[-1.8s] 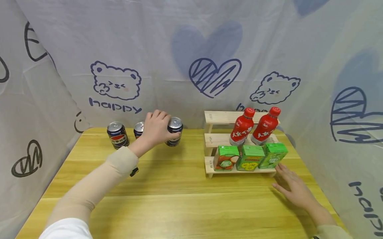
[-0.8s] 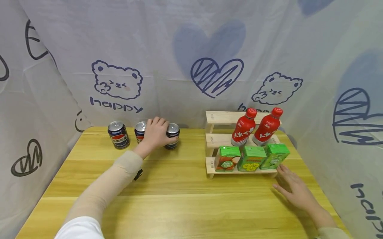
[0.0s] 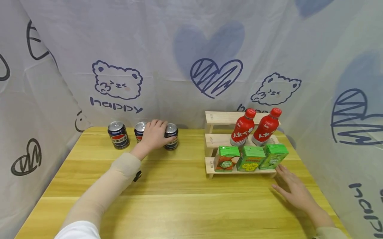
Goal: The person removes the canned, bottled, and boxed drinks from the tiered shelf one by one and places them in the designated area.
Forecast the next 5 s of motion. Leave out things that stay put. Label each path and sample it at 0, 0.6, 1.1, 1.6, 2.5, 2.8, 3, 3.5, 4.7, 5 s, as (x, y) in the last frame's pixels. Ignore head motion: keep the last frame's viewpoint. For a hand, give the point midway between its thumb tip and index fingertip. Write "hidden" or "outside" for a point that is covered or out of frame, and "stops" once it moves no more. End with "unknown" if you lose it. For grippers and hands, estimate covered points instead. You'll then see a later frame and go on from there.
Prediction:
red drink bottle: (242, 129) (242, 129) (242, 129) (242, 129) (242, 129) (243, 129) (243, 129) (243, 129) (222, 122) (213, 120)
left hand: (172, 129) (177, 122) (193, 119) (214, 121) (238, 122) (240, 124) (241, 126) (242, 125) (221, 119) (213, 118)

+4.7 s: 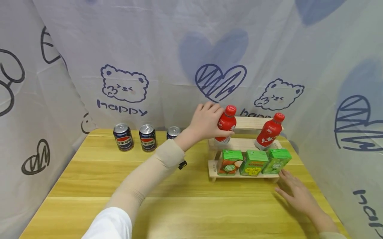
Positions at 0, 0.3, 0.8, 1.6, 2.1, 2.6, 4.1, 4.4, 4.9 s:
red drink bottle: (226, 125) (217, 124) (199, 124) (161, 135) (149, 140) (140, 144) (132, 149) stops
left hand: (225, 122) (217, 121) (199, 122) (162, 133) (150, 138) (142, 142) (135, 145) (133, 146) (131, 143)

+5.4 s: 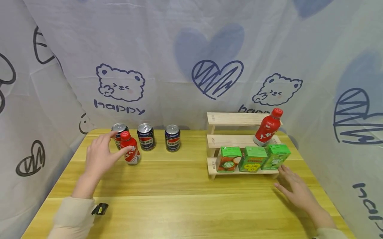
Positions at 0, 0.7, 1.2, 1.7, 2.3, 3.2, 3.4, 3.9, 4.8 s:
left hand: (127, 138) (155, 130) (180, 125) (210, 120) (241, 116) (263, 119) (264, 124) stops

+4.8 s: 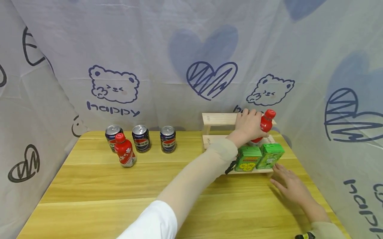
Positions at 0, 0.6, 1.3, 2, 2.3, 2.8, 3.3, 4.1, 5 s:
red drink bottle: (264, 128) (259, 121) (248, 117) (220, 121) (207, 122) (190, 128) (173, 138) (158, 149) (157, 151)
left hand: (259, 125) (255, 121) (246, 116) (219, 119) (207, 121) (191, 126) (175, 135) (161, 145) (159, 148)

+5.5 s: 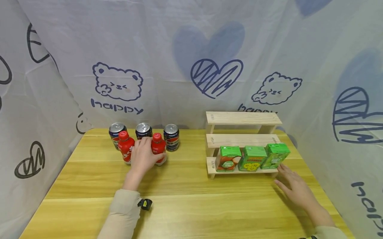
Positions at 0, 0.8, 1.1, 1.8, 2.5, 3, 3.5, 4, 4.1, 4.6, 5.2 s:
green and red juice box: (229, 159) (229, 159) (229, 159) (229, 159) (229, 159) (229, 159) (229, 159) (229, 159) (230, 159) (229, 159) (215, 159)
left hand: (160, 145) (159, 143) (159, 139) (181, 138) (215, 149) (221, 150) (222, 155) (223, 156) (223, 157) (222, 157) (211, 155)

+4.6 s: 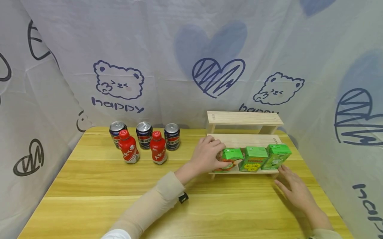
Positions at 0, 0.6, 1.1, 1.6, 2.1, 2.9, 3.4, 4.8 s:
green and red juice box: (230, 159) (216, 159) (195, 157) (175, 159) (154, 161) (128, 164) (121, 167) (111, 167)
left hand: (223, 157) (211, 155) (192, 153) (172, 156) (152, 158) (127, 161) (121, 162) (108, 160)

